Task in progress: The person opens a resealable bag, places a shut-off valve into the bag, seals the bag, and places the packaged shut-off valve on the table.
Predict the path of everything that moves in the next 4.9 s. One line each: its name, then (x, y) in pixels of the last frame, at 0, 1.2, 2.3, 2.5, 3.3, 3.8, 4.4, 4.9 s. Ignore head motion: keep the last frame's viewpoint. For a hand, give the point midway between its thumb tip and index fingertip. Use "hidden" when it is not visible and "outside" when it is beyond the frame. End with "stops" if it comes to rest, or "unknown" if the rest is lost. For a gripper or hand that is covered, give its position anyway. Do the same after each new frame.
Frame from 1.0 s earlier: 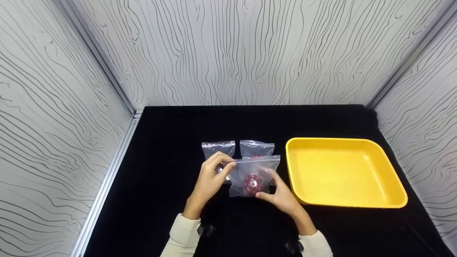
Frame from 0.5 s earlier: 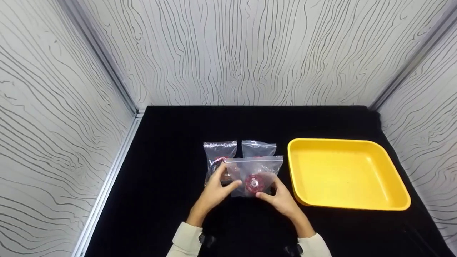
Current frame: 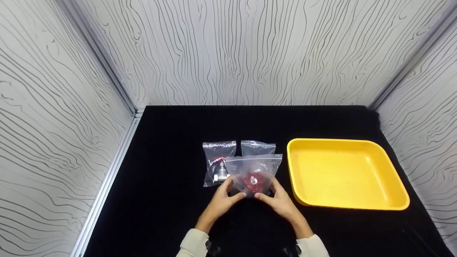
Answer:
clear zip bag with red-handled valve: (253, 175) (251, 176) (232, 168) (227, 167) (209, 163) (199, 163) (190, 163) (186, 163)
left hand: (249, 190) (247, 192) (228, 184) (224, 182) (205, 177) (196, 177) (187, 177) (183, 175)
right hand: (264, 189) (261, 193) (243, 186) (238, 184) (222, 179) (214, 177) (205, 176) (201, 174)

